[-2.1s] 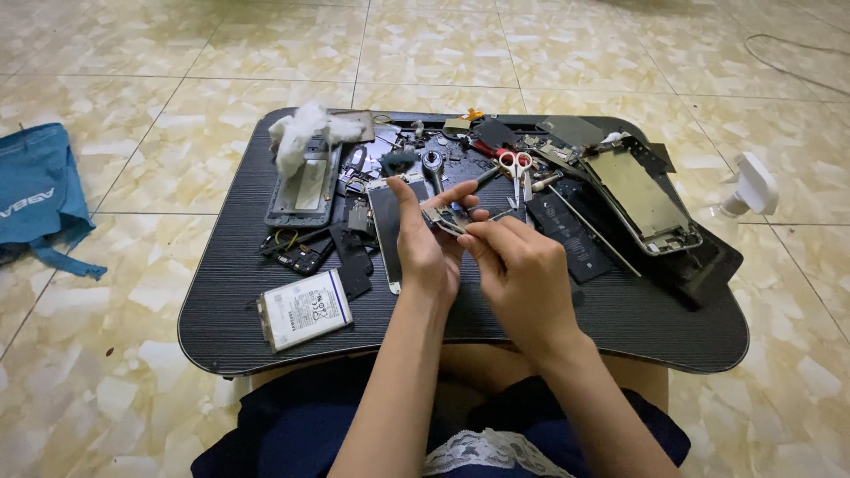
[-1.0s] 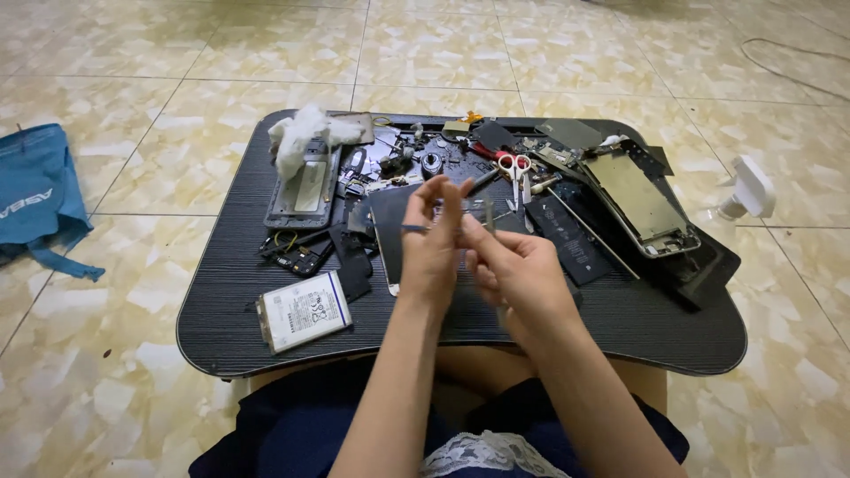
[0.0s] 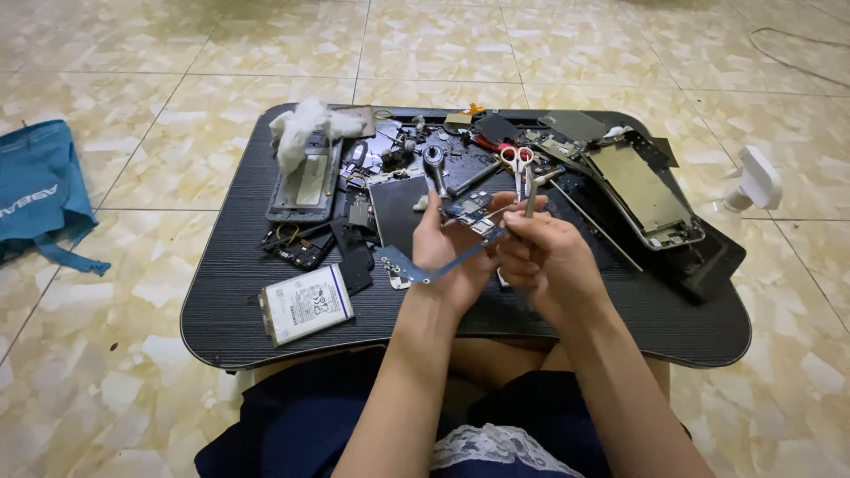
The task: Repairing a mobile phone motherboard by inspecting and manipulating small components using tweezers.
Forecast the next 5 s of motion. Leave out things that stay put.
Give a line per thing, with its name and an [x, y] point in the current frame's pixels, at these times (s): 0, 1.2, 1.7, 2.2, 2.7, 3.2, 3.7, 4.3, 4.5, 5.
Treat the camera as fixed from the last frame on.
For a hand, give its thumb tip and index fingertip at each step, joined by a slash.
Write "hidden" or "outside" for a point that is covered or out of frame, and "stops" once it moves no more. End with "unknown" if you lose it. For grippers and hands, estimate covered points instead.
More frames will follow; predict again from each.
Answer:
blue phone motherboard: [473, 215] [435, 221] [435, 221] [436, 220] [435, 223] [434, 223] [434, 222] [438, 215] [437, 218] [427, 216]
metal tweezers: [530, 202] [468, 239] [468, 238] [467, 233] [466, 235] [465, 241] [465, 240] [469, 235] [467, 237] [462, 232]
left hand: [427, 175]/[511, 188] [395, 183]/[435, 190] [395, 182]/[438, 188] [403, 191]/[428, 191] [402, 193]/[424, 194] [406, 193]/[431, 194] [414, 192]/[438, 194] [409, 188]/[433, 184] [410, 186]/[435, 182] [393, 189]/[419, 180]
right hand: [514, 210]/[514, 228] [472, 242]/[469, 245] [476, 241]/[471, 244] [470, 235]/[473, 239] [464, 238]/[469, 242] [470, 242]/[471, 247] [474, 243]/[471, 248] [473, 238]/[474, 245] stops

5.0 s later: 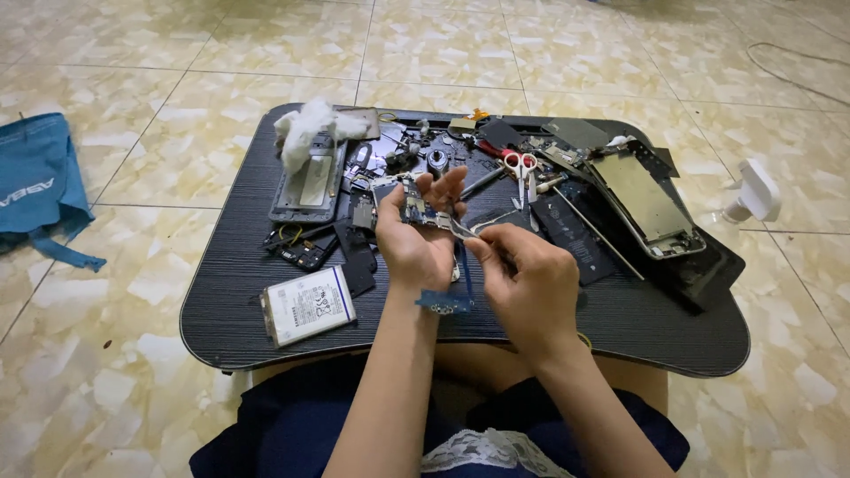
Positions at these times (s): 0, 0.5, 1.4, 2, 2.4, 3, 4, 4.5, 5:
blue phone motherboard: [429, 215] [438, 219] [428, 229] [434, 236] [427, 233] [430, 231] [430, 231] [426, 231] [423, 230]
metal tweezers: [466, 232] [467, 233] [467, 250] [467, 232] [467, 254] stops
left hand: [395, 187]/[422, 179] [406, 179]/[429, 184] [410, 197]/[449, 190] [417, 208]/[450, 196] [410, 202]/[446, 198] [417, 196]/[458, 200] [416, 197]/[457, 201] [411, 199]/[451, 196] [410, 196]/[450, 198]
right hand: [471, 237]/[476, 245] [472, 234]/[477, 238] [477, 249]/[474, 255] [473, 238]/[476, 243] [478, 255]/[480, 260] [472, 258]/[476, 263] [472, 261]/[476, 264] [461, 258]/[467, 263] [477, 251]/[480, 258]

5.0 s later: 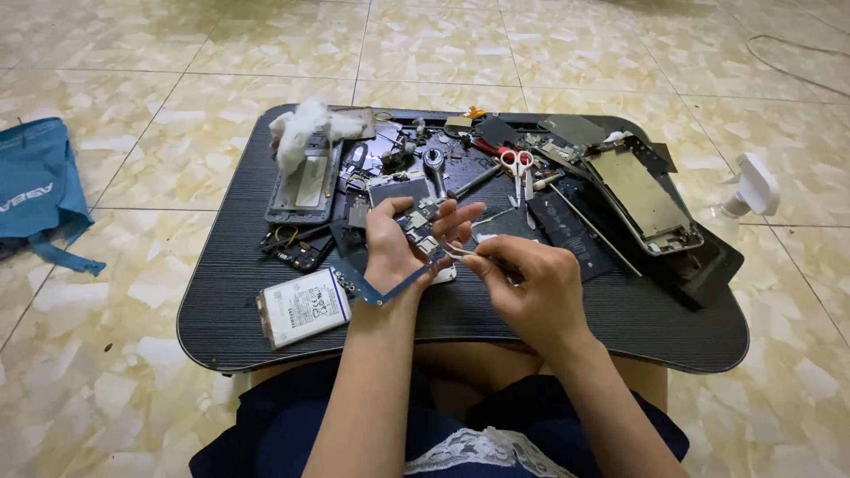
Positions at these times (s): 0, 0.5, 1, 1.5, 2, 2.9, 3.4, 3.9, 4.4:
left hand: [406, 198]/[446, 200] [413, 193]/[458, 200] [420, 190]/[465, 203] [407, 202]/[444, 201] [417, 201]/[449, 208] [415, 205]/[442, 206] [419, 205]/[443, 210] [424, 207]/[445, 211] [412, 207]/[437, 205]
right hand: [471, 253]/[474, 259] [467, 259]/[468, 264] [466, 261]/[474, 267] [462, 251]/[468, 257] [467, 258]/[471, 262] [462, 250]/[469, 250] [464, 263]/[470, 266] [468, 269]/[473, 270] [456, 241]/[462, 245]

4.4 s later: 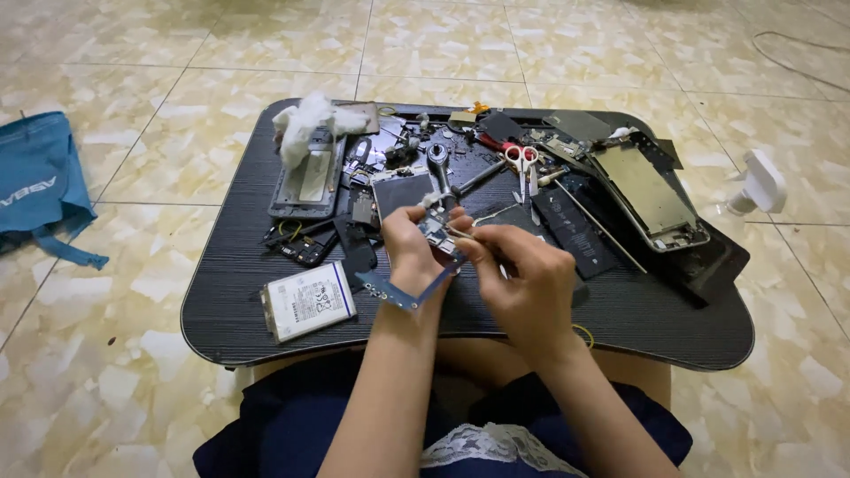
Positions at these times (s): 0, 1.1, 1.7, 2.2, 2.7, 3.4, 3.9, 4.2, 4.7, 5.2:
blue phone motherboard: [438, 232] [433, 234] [432, 234] [430, 238] [418, 228] [424, 231] [432, 238] [430, 237] [435, 235] [426, 230]
metal tweezers: [464, 236] [461, 258] [460, 259] [458, 263] [450, 255] [456, 255] [460, 263] [461, 262] [462, 262] [457, 257]
left hand: [416, 203]/[441, 201] [418, 190]/[447, 203] [415, 194]/[440, 201] [417, 199]/[451, 207] [396, 199]/[436, 199] [404, 203]/[440, 201] [412, 199]/[452, 207] [411, 196]/[450, 205] [414, 200]/[454, 203] [402, 209]/[440, 201]
right hand: [461, 237]/[467, 241] [470, 263]/[472, 269] [469, 265]/[475, 271] [466, 267]/[470, 272] [452, 261]/[458, 267] [460, 260]/[469, 269] [465, 267]/[473, 276] [470, 267]/[474, 277] [468, 265]/[472, 275] [459, 260]/[460, 269]

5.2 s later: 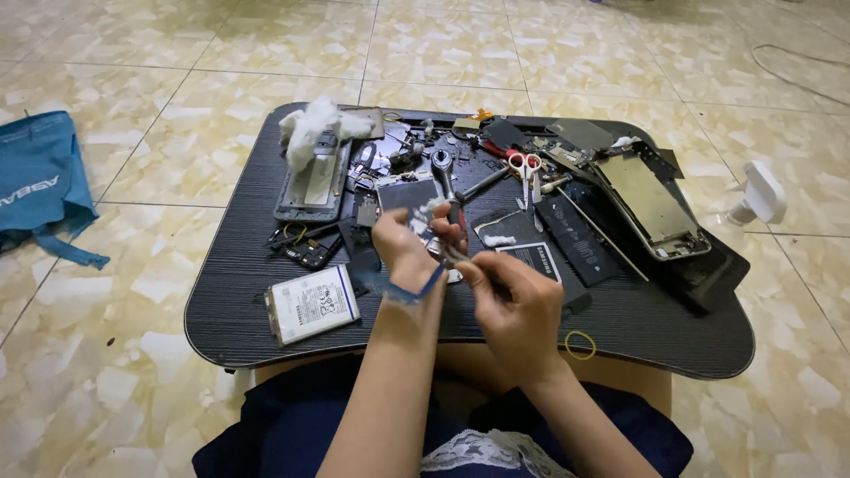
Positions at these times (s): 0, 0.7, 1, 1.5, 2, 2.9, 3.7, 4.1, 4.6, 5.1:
blue phone motherboard: [428, 231] [428, 225] [429, 225] [442, 231] [442, 227] [436, 229] [439, 229] [447, 229] [455, 227] [437, 219]
metal tweezers: [460, 258] [463, 251] [463, 250] [467, 255] [473, 255] [462, 257] [465, 256] [475, 256] [480, 257] [468, 247]
left hand: [404, 210]/[442, 202] [398, 198]/[444, 192] [401, 199]/[445, 193] [424, 201]/[462, 206] [418, 201]/[458, 199] [414, 200]/[454, 201] [415, 201]/[458, 203] [427, 195]/[472, 198] [427, 201]/[476, 196] [415, 195]/[453, 188]
right hand: [462, 261]/[463, 270] [461, 256]/[470, 270] [462, 254]/[470, 269] [472, 257]/[479, 261] [470, 257]/[477, 263] [458, 259]/[470, 266] [466, 261]/[473, 266] [476, 254]/[481, 262] [478, 259]/[481, 270] [467, 251]/[473, 263]

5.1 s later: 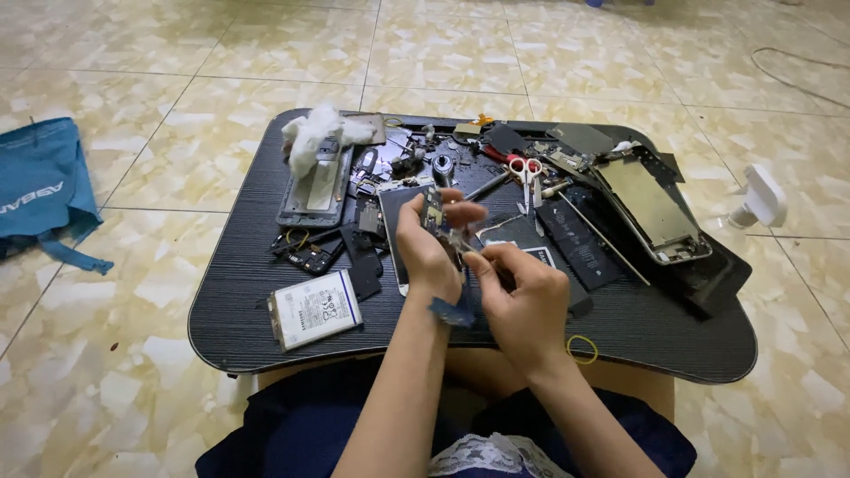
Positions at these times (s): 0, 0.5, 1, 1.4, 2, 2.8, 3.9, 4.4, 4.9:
blue phone motherboard: [438, 220] [439, 223] [431, 226] [446, 233] [456, 232] [464, 236] stops
metal tweezers: [469, 248] [470, 242] [476, 247] [481, 246] [488, 243] [490, 247] [496, 244] [495, 241] [488, 241]
left hand: [416, 196]/[454, 190] [424, 181]/[435, 183] [406, 183]/[455, 188] [416, 187]/[462, 204] [426, 195]/[469, 199] [433, 194]/[472, 201] [439, 191]/[482, 198] [435, 196]/[480, 198] [422, 195]/[465, 200]
right hand: [467, 252]/[473, 264] [478, 249]/[481, 261] [483, 250]/[489, 254] [490, 252]/[493, 258] [493, 250]/[497, 256] [495, 246]/[503, 255] [502, 254]/[505, 261] [503, 248]/[504, 260] [499, 248]/[498, 258]

